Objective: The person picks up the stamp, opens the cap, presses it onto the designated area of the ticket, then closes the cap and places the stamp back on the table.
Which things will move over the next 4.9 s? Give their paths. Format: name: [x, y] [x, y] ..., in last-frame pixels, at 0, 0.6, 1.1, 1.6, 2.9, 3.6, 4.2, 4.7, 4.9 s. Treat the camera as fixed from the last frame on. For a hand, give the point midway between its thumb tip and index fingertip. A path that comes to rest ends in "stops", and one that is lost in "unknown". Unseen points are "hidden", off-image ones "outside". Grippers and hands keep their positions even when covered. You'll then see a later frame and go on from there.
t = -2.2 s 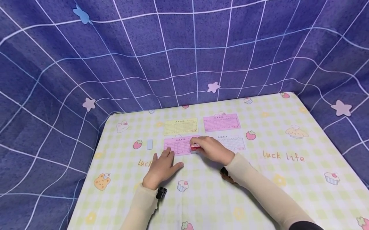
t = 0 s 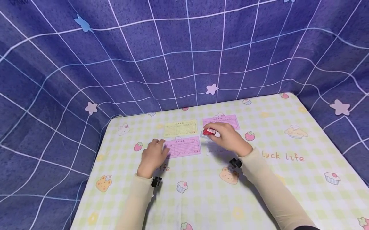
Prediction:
red stamp with pale blue base: [209, 133] [214, 127] [214, 128] [214, 127] [224, 118] [223, 118] [219, 121] [216, 123] [214, 124]
pale blue stamp cap: hidden hidden hidden hidden [162, 129] [169, 129] [178, 131] [184, 132] [186, 133]
left hand: [163, 144] [152, 137] [152, 145] [149, 147] [161, 128] [166, 128] [175, 130] [180, 132] [182, 132]
right hand: [202, 133] [208, 128] [207, 128] [208, 128] [222, 118] [221, 120] [217, 122] [214, 124] [212, 125]

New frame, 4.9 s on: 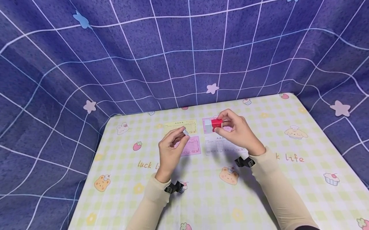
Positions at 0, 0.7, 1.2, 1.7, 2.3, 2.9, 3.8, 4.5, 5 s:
red stamp with pale blue base: [215, 124] [211, 128] [208, 130] [208, 131] [206, 132] [206, 133] [205, 135] [205, 134] [216, 126]
pale blue stamp cap: [186, 133] [194, 135] [195, 136] [195, 136] [195, 137] [196, 138] [197, 140] [197, 138] [208, 129]
left hand: [182, 132] [190, 135] stops
right hand: [213, 125] [208, 129] [206, 131] [205, 132] [204, 134] [203, 134] [199, 136] [199, 135] [214, 125]

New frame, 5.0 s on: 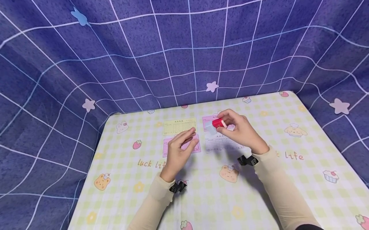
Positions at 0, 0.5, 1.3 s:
red stamp with pale blue base: [216, 124] [245, 118] [248, 126]
left hand: [193, 134] [189, 133] [185, 131]
right hand: [214, 124] [238, 119] [243, 127]

